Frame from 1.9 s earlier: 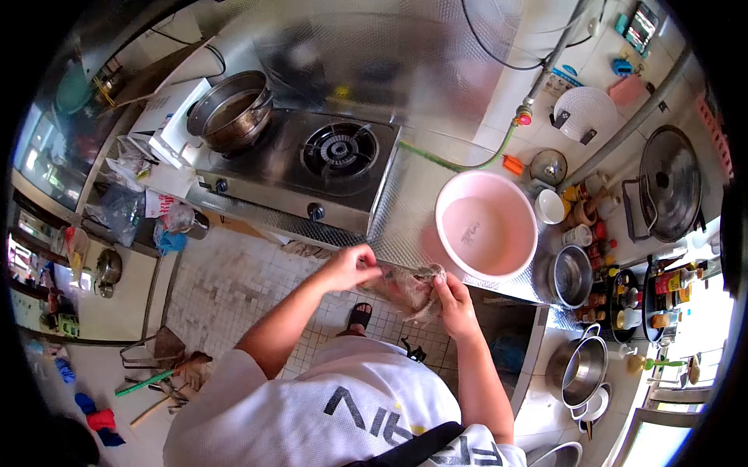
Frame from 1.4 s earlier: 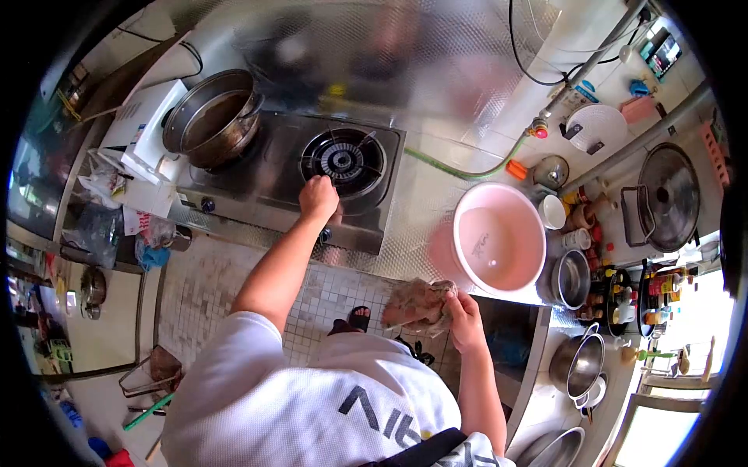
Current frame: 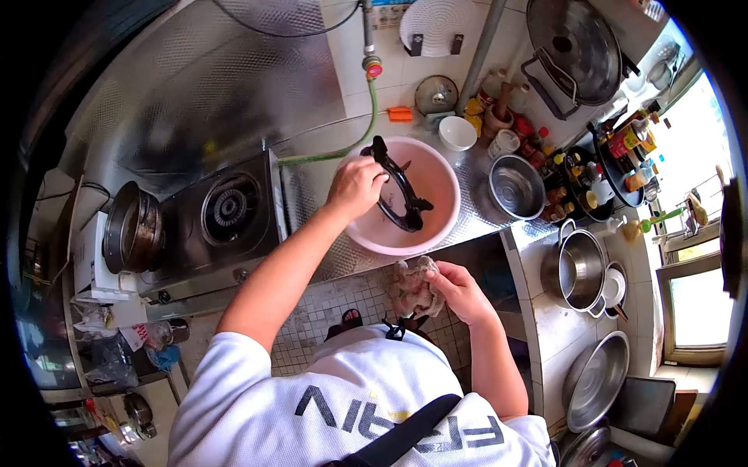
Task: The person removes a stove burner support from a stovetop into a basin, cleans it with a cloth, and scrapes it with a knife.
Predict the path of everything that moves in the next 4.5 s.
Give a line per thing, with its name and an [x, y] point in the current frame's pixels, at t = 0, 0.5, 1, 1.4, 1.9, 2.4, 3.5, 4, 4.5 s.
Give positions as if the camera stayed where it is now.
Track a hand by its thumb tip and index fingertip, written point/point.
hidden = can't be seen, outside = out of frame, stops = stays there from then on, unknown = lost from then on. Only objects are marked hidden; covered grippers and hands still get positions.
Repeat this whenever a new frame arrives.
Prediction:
black stove burner support: [395, 184] [398, 202] stops
brownish cleaning cloth: [416, 288] [447, 274] [446, 263] [450, 199] [388, 212] [391, 203] stops
large stainless steel basin: [597, 381] [597, 381] [597, 381] [597, 381] [597, 381] [599, 381] [576, 399] [550, 408] [524, 366]
left hand: [385, 176]/[380, 175] [366, 218]/[360, 216] [362, 222]/[360, 216] [352, 167]/[352, 159] [388, 188]/[393, 181] [551, 279]/[548, 270] [598, 350]/[591, 342] [563, 346]/[551, 346] [495, 290]/[484, 295]
right hand: [428, 273]/[418, 279] [463, 254]/[452, 267] [464, 235]/[455, 244] [470, 162]/[459, 155] [466, 227]/[466, 223] [577, 414]/[565, 422] [550, 443]/[552, 441] [528, 461]/[528, 460] [538, 437]/[538, 437]

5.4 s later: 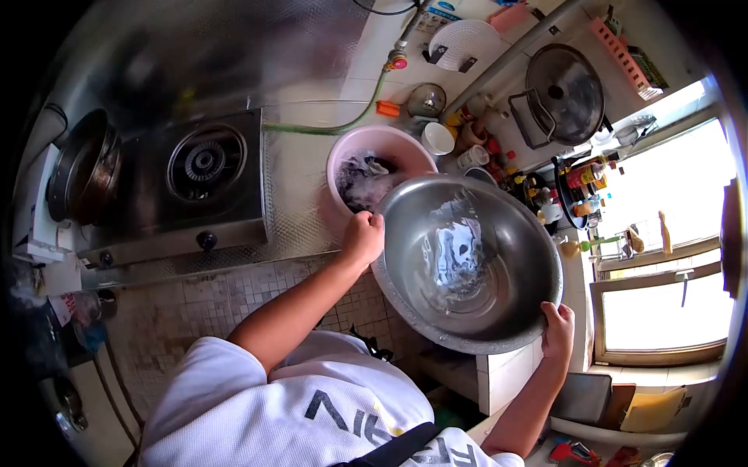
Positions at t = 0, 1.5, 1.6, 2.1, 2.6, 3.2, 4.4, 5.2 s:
black stove burner support: [368, 183] [368, 183] [368, 183] [368, 183] [368, 183] [368, 183] [380, 178] [391, 175]
large stainless steel basin: [466, 263] [493, 298] [507, 318] [528, 374] [542, 374] [537, 367] [549, 308] [549, 308]
left hand: [381, 214]/[379, 223] [457, 241]/[450, 242] [472, 265]/[465, 264] [523, 334]/[520, 328] [544, 338]/[542, 330] [496, 251]/[495, 247] [361, 165]/[358, 165] [368, 171]/[365, 165]
right hand: [545, 302]/[541, 304] [505, 362]/[503, 360] [504, 378]/[501, 377] [499, 418]/[496, 419] [511, 412]/[508, 413] [531, 402]/[535, 410] [377, 186]/[378, 179] [377, 187]/[374, 182]

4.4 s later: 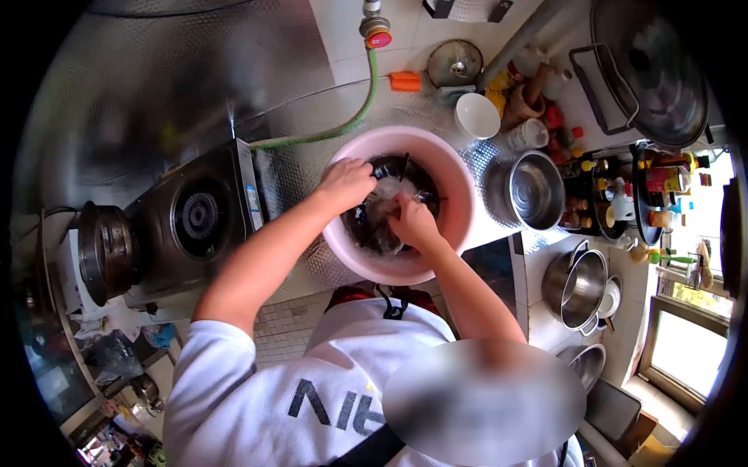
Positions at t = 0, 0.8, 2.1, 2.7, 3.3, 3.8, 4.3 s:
brownish cleaning cloth: [388, 205] [389, 211] [374, 208] [394, 213] [368, 215] [378, 219] [379, 212]
left hand: [366, 188]/[363, 187] [371, 202]/[364, 197] [362, 202]/[356, 202] [368, 202]/[361, 196] [358, 197]/[359, 193] stops
right hand: [387, 217]/[390, 204] [389, 215]/[386, 207] [358, 223]/[360, 222] [412, 188]/[414, 192] [367, 226]/[367, 218] [371, 244]/[369, 237] [380, 209]/[381, 204]

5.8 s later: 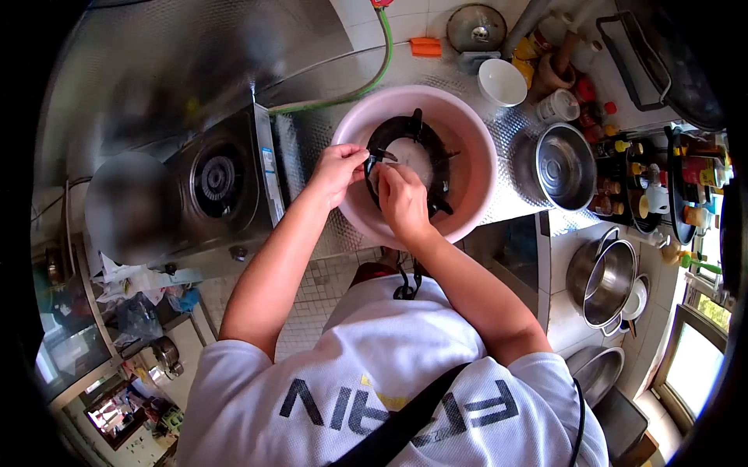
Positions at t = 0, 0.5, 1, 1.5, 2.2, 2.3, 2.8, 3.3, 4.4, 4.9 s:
brownish cleaning cloth: [383, 173] [402, 174] [390, 175] [396, 169] [386, 166] [390, 168] [371, 162] [363, 172] [377, 182] [378, 173]
right hand: [384, 177]/[381, 165] [411, 156]/[415, 154] [395, 181]/[399, 172] [392, 174]/[389, 167] [386, 175]/[381, 166] [386, 172]/[383, 165] [375, 171]/[368, 161] [373, 192]/[363, 174] [383, 194]/[376, 188] [385, 167]/[387, 164]

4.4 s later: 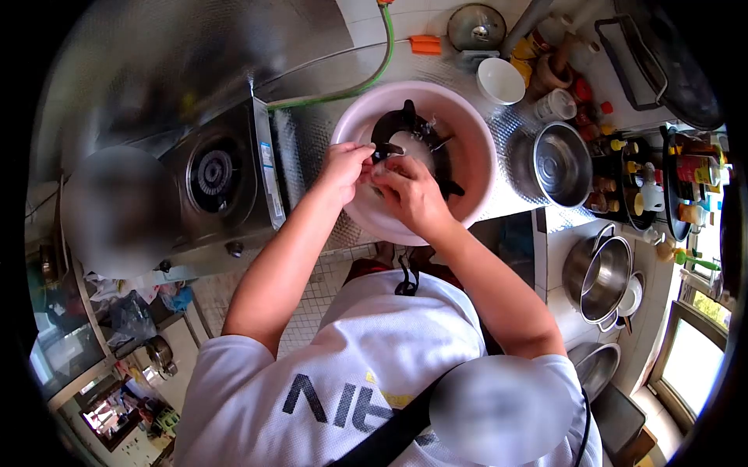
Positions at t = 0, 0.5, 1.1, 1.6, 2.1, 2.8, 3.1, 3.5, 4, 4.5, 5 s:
brownish cleaning cloth: [379, 175] [379, 167] [401, 171] [392, 172] [390, 172] [388, 171] [387, 173] [384, 170] [387, 171] [401, 159] [393, 166]
left hand: [371, 147]/[373, 151] [365, 149]/[368, 154] [369, 160]/[366, 156] [370, 162]/[367, 158] [369, 161]/[365, 157] [369, 161]/[365, 158] [367, 159]/[364, 155] [367, 161]/[364, 156] [368, 161]/[365, 155] [380, 128]/[378, 122] [371, 145]/[368, 139]
right hand: [385, 188]/[378, 181] [386, 161]/[388, 158] [399, 169]/[405, 164] [387, 164]/[397, 166] [379, 164]/[388, 168] [378, 162]/[381, 165] [379, 168]/[375, 171] [377, 162]/[376, 160] [379, 163]/[381, 161] [408, 155]/[409, 154] [384, 154]/[388, 157]

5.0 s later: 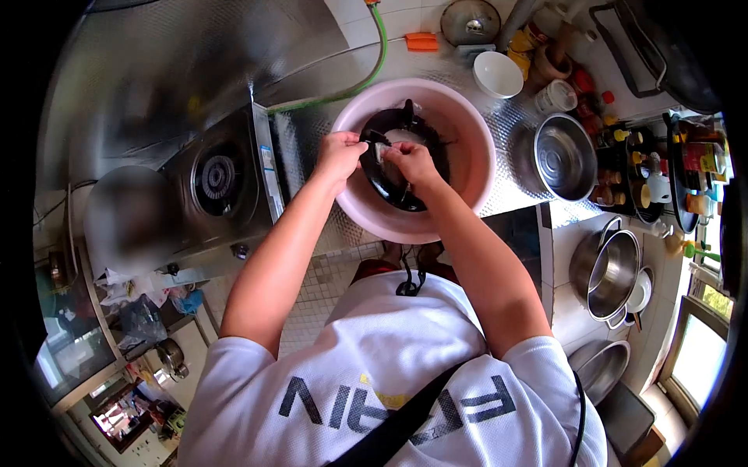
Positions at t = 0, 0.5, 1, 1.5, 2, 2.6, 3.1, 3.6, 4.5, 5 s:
right hand: [381, 153]/[386, 156] [378, 156]/[383, 154] [393, 178]/[385, 178] [395, 174]/[385, 181] [398, 177]/[386, 180] [408, 160]/[408, 160] [381, 160]/[385, 160] [382, 165]/[377, 155] [386, 185]/[384, 177] [377, 161]/[377, 161]

